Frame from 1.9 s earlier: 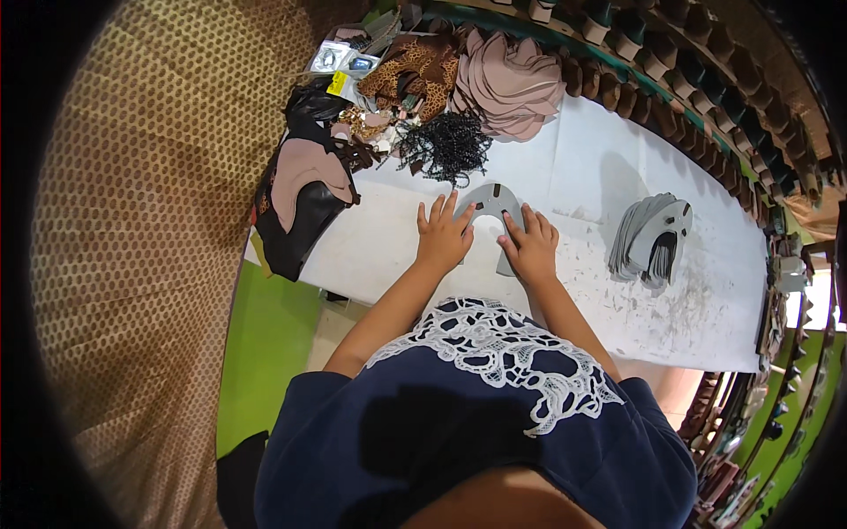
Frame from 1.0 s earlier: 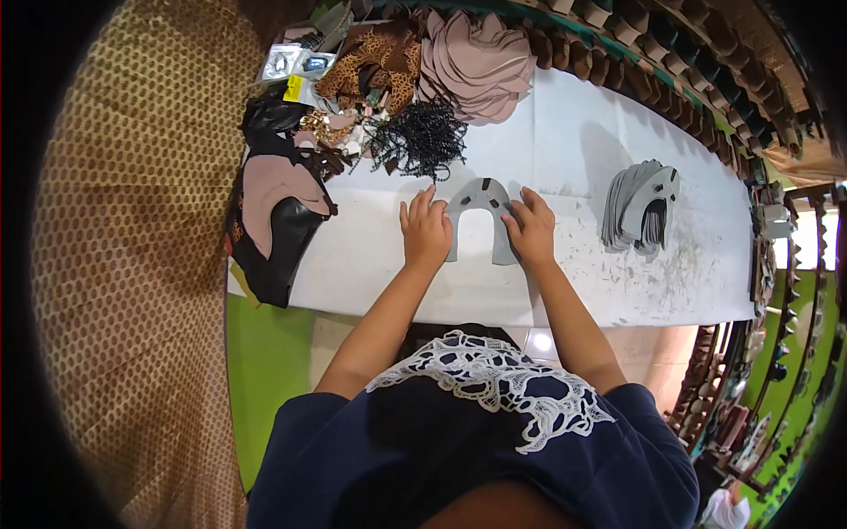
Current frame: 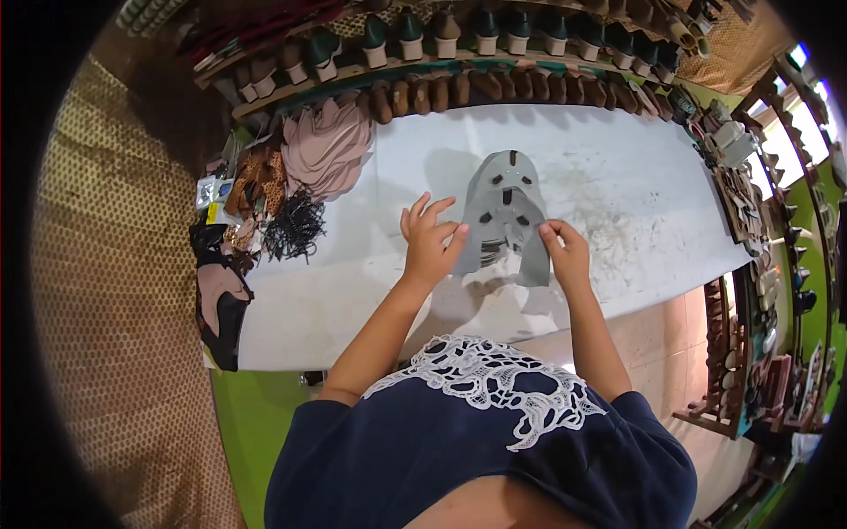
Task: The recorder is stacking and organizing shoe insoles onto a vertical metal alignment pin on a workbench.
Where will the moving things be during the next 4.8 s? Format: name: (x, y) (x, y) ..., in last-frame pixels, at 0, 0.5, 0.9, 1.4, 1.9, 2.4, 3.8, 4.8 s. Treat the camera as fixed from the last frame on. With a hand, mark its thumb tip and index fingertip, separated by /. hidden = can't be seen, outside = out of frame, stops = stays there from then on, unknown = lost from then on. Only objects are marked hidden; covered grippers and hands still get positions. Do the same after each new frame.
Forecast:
gray U-shaped shoe piece: (504, 216) (511, 174) (509, 168) (508, 179) (508, 179) (508, 179) (508, 179) hidden
stack of gray U-shaped shoe pieces: (500, 185) (500, 185) (500, 185) (500, 185) (500, 185) (500, 185) (500, 185) (507, 205)
left hand: (464, 229)/(457, 235) (491, 203)/(484, 170) (498, 198)/(502, 167) (508, 204)/(502, 169) (380, 265)/(365, 244) (343, 298)/(323, 276) (455, 269)/(442, 243) (483, 194)/(478, 184)
right hand: (541, 226)/(542, 224) (525, 192)/(533, 171) (500, 197)/(507, 167) (509, 196)/(515, 165) (419, 266)/(415, 234) (368, 298)/(363, 272) (497, 254)/(495, 246) (523, 189)/(522, 180)

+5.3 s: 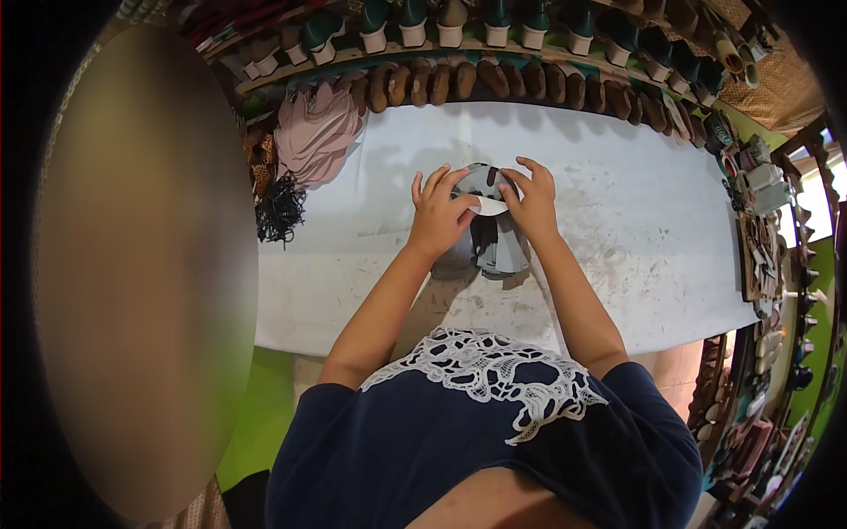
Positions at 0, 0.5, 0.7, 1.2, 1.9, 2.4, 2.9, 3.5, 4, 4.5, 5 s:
left hand: (467, 212)/(472, 208) (473, 200)/(480, 188) (469, 203)/(478, 192) (469, 202)/(477, 194) (474, 207)/(481, 191) (473, 214)/(481, 201) (474, 215)/(483, 198) (473, 219)/(484, 200) (477, 209)/(483, 193) (476, 218)/(485, 201) (478, 211)/(482, 194)
right hand: (502, 188)/(505, 173) (506, 196)/(506, 186) (511, 194)/(507, 181) (512, 197)/(501, 190) (504, 198)/(506, 191) (506, 192)/(509, 183) (510, 191)/(511, 186) (507, 195)/(509, 187) (517, 197)/(506, 189) (511, 194)/(509, 184) (513, 191)/(508, 186)

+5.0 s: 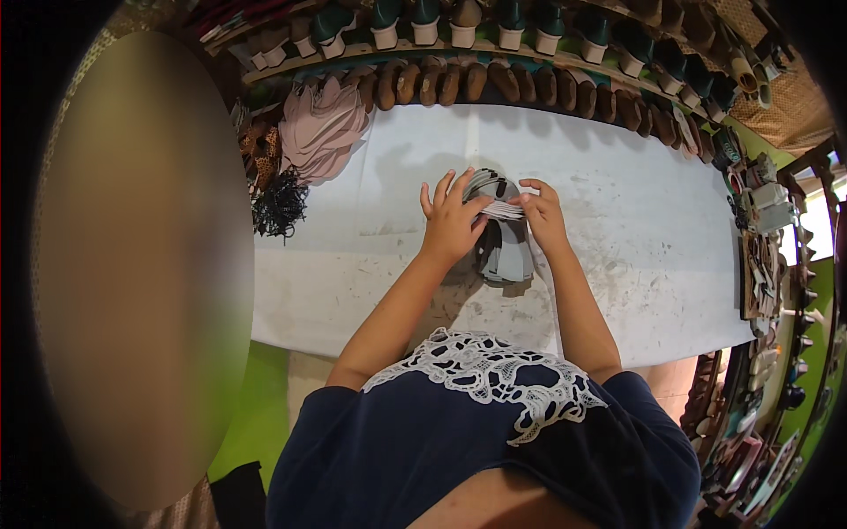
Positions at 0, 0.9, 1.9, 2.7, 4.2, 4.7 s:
left hand: (482, 217)/(487, 200) (483, 219)/(485, 199) (482, 233)/(485, 218) (478, 223)/(488, 204) stops
right hand: (518, 199)/(513, 193) (514, 204)/(511, 204) (503, 204)/(508, 192) (522, 203)/(512, 201) (520, 198)/(513, 197) (524, 196)/(505, 174)

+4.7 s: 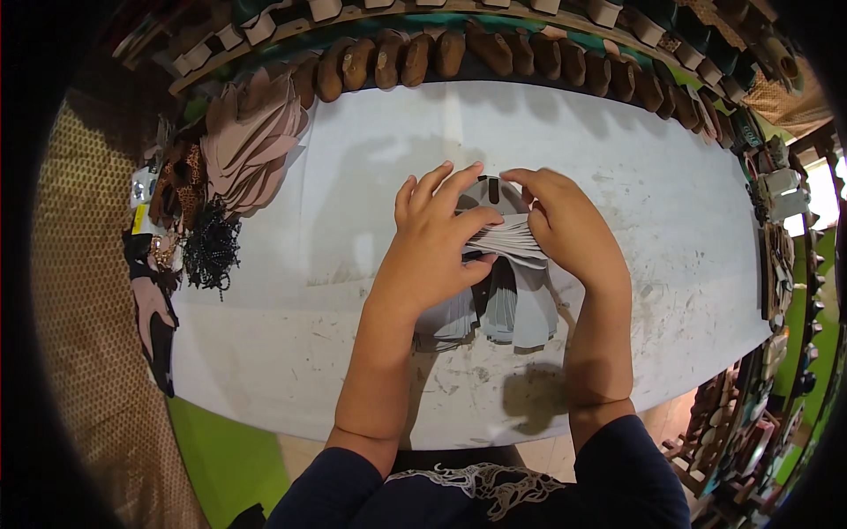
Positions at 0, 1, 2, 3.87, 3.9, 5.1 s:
left hand: (479, 260)/(492, 224) (477, 264)/(490, 229) (476, 267)/(486, 233) (473, 277)/(481, 234) (473, 277)/(481, 234) (469, 279)/(474, 230)
right hand: (542, 213)/(512, 180) (539, 207)/(511, 176) (540, 213)/(514, 192) (526, 219)/(502, 194) (527, 219)/(503, 196) (508, 195)/(506, 213)

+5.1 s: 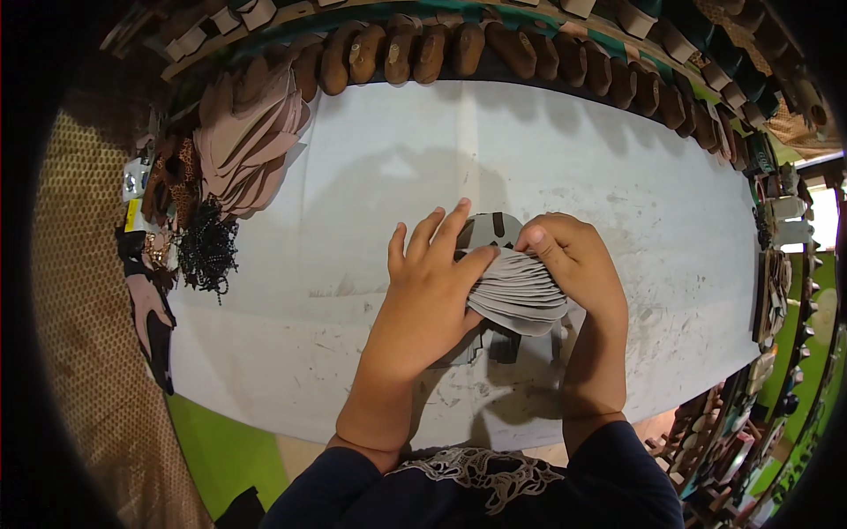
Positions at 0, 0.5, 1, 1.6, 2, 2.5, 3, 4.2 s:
left hand: (479, 303)/(488, 256) (482, 307)/(493, 266) (482, 307)/(490, 258) (484, 306)/(487, 257) (484, 303)/(484, 234) (484, 304)/(486, 244) stops

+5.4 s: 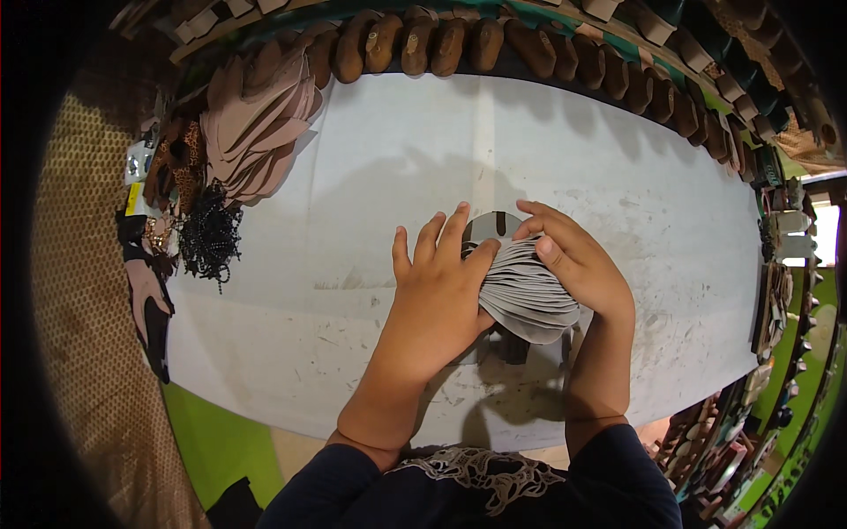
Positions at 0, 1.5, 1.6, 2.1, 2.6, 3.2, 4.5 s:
stack of gray U-shaped shoe pieces: (521, 283) (519, 283) (520, 282) (514, 290) (524, 298) (526, 308) (532, 306)
left hand: (486, 306)/(491, 244) (479, 312)/(492, 249) (480, 312)/(493, 249) (495, 318)/(493, 233) (489, 327)/(500, 267) (486, 328)/(503, 276) (497, 337)/(521, 270)
right hand: (533, 240)/(519, 231) (540, 233)/(514, 232) (537, 240)/(515, 232) (522, 273)/(522, 242) (528, 223)/(522, 206) (522, 256)/(523, 256) (529, 223)/(517, 221)

